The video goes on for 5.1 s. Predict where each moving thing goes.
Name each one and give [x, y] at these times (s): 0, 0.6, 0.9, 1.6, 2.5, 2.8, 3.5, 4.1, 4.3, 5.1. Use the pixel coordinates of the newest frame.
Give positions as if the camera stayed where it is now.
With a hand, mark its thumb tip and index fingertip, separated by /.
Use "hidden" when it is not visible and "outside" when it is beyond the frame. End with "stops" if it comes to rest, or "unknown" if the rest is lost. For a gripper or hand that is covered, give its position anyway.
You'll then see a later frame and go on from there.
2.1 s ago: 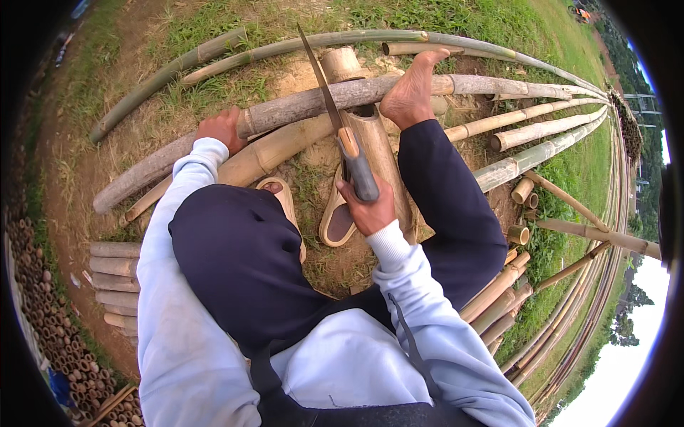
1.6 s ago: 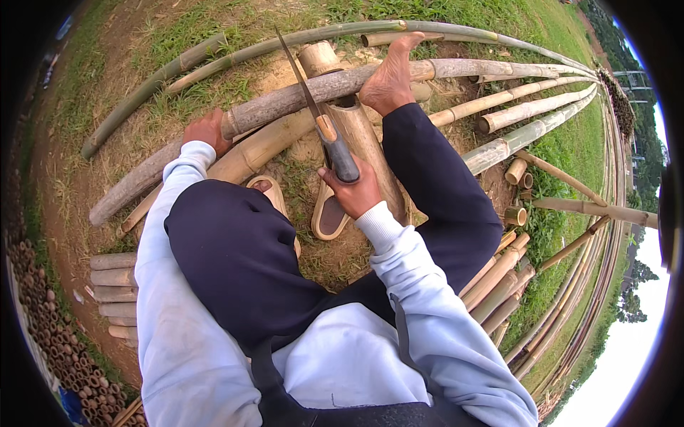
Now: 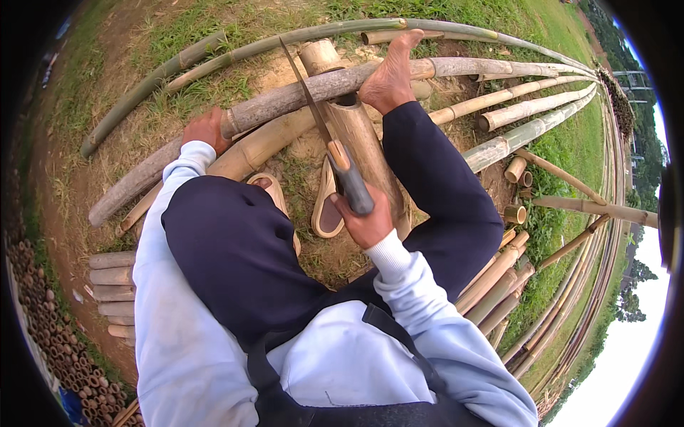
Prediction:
hand saw with grey and orange handle: [326, 135] [342, 172] [324, 110] [351, 182] [347, 174] [325, 127] [356, 194] [350, 187] [324, 130] [345, 173]
right hand: [335, 198]/[346, 198] [358, 247]/[361, 227] [341, 165]/[348, 163] [372, 258]/[374, 242] [366, 251]/[367, 232] [346, 192]/[353, 187] [378, 275]/[378, 255] [373, 262]/[373, 247] [341, 198]/[344, 191] [371, 245]/[368, 229]

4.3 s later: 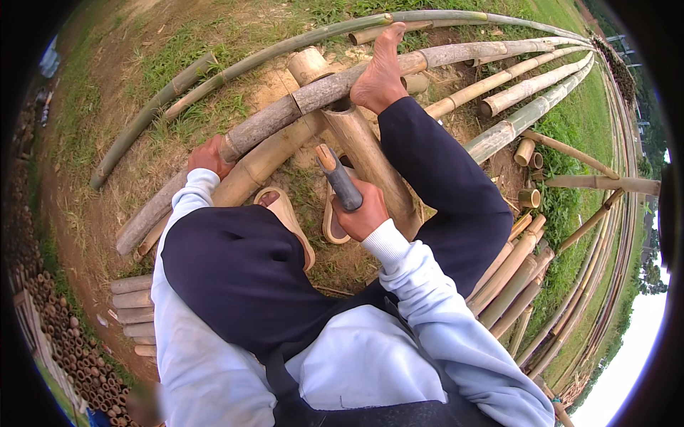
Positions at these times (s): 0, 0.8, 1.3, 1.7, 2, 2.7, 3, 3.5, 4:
hand saw with grey and orange handle: [320, 145] [345, 185] [324, 161] [352, 130] [366, 136] [381, 135] [402, 124] [581, 95] [517, 68]
short grey bamboo section: [207, 159] [209, 164] [183, 184] [122, 253] [154, 336] [171, 319] [156, 321] stops
left hand: [230, 161]/[219, 143] [232, 167]/[218, 148] [199, 190]/[181, 168] [134, 255]/[122, 226] [165, 338]/[153, 315] [191, 322]/[170, 299] [183, 287]/[170, 269] [203, 186]/[201, 173] [300, 115]/[289, 90]
right hand: [345, 211]/[347, 203] [378, 255]/[374, 239] [359, 227]/[361, 216] [398, 206]/[406, 207] [411, 191]/[417, 199] [423, 191]/[426, 193] [448, 189]/[450, 185] [591, 199]/[587, 206] [524, 135]/[524, 141]

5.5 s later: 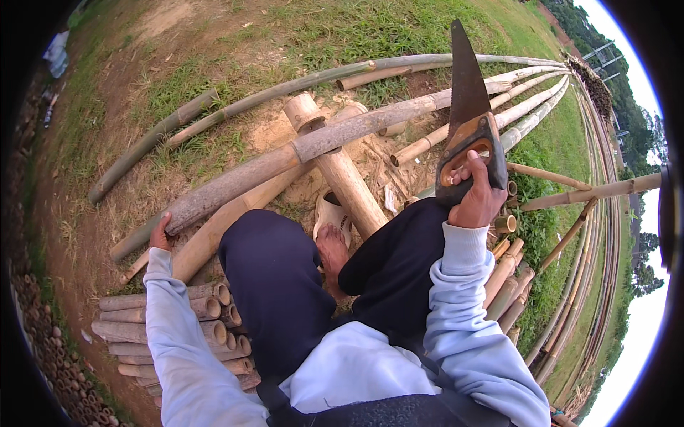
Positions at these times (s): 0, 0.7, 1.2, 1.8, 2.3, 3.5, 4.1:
hand saw with grey and orange handle: [469, 112] [460, 106] [465, 106] [467, 106] [478, 117] [491, 130] [499, 130]
long grey bamboo pole: [340, 133] [305, 142] [328, 134] stops
thin tan bamboo stick: [139, 265] [139, 265] [190, 218] [195, 244] [196, 202] [244, 154] [265, 147]
left hand: [165, 214]/[170, 211] [173, 234]/[162, 231] [194, 227]/[188, 218] [192, 245]/[176, 242] [227, 199]/[213, 173] [279, 155]/[264, 139] [274, 167]/[267, 147]
right hand: [473, 153]/[478, 151] [484, 149]/[480, 160] [492, 148]/[489, 161] [491, 149]/[489, 160] [494, 151]/[491, 154] [497, 166]/[498, 166] [497, 167]/[499, 171]

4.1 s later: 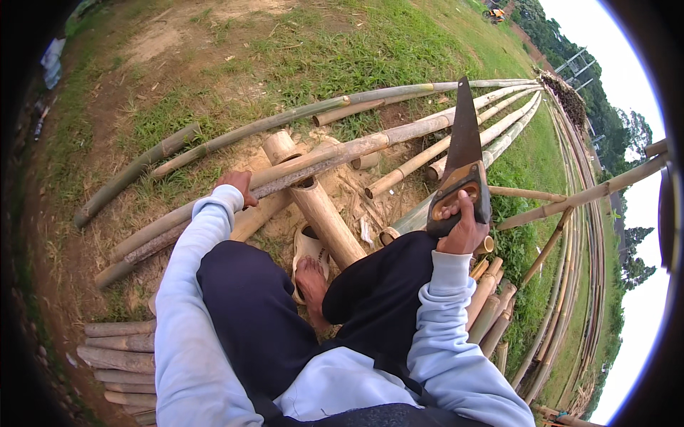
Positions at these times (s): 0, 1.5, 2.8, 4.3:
hand saw with grey and orange handle: [464, 156] [326, 207] [310, 235] [277, 173]
thin tan bamboo stick: [244, 184] [199, 210] [192, 213] [198, 209]
left hand: [252, 202]/[245, 182] [184, 238]/[181, 207] [179, 242]/[174, 214] [212, 225]/[197, 208]
right hand: [463, 191]/[466, 195] [342, 269]/[347, 258] [334, 299]/[333, 285] [290, 219]/[297, 222]

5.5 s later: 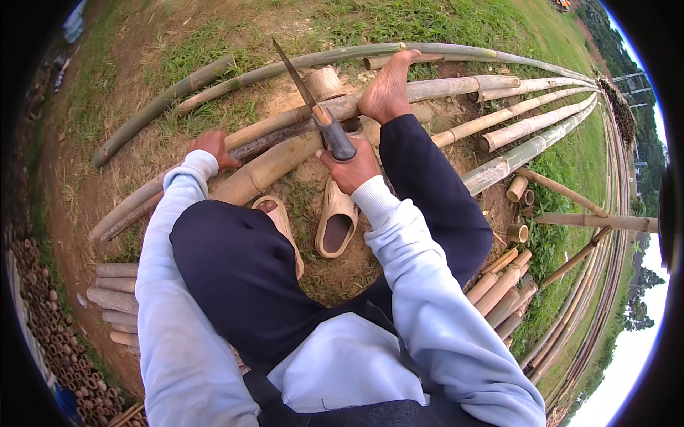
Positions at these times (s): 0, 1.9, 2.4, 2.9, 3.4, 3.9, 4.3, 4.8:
hand saw with grey and orange handle: [313, 105] [322, 128] [351, 193] [363, 210] [320, 127] [323, 134] [355, 192] [317, 126]
long grey bamboo pole: [347, 111] [329, 115] [326, 116] [325, 112] stops
thin tan bamboo stick: [227, 143] [243, 164] stops
left hand: [235, 162]/[223, 141] [264, 142]/[238, 137] [262, 138]/[234, 139] stops
right hand: [323, 161]/[337, 165] [333, 184]/[342, 189] [364, 252]/[374, 255] [383, 283]/[383, 270] [332, 188]/[340, 183] [339, 198]/[349, 199] [372, 254]/[374, 246] [324, 184]/[335, 185]

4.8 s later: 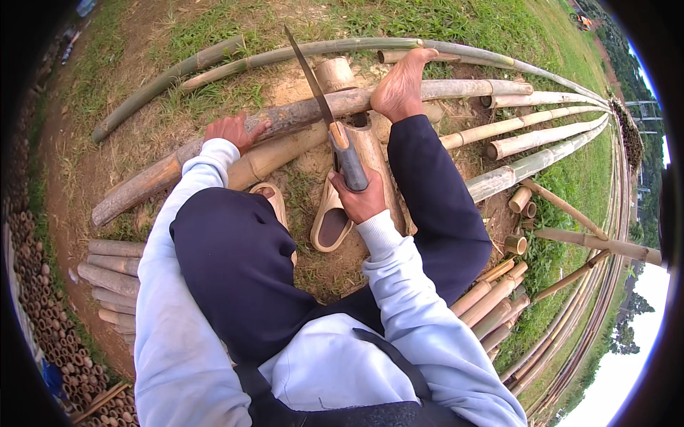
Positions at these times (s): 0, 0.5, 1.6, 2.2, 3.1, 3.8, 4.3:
hand saw with grey and orange handle: [329, 117] [327, 124] [358, 206] [330, 123] [361, 208] [331, 127] [331, 123]
right hand: [330, 179]/[341, 181] [330, 190]/[338, 184] [364, 281]/[371, 281] [331, 180]/[338, 181] [364, 283]/[369, 273] [332, 181]/[339, 183] [334, 183]/[342, 182]

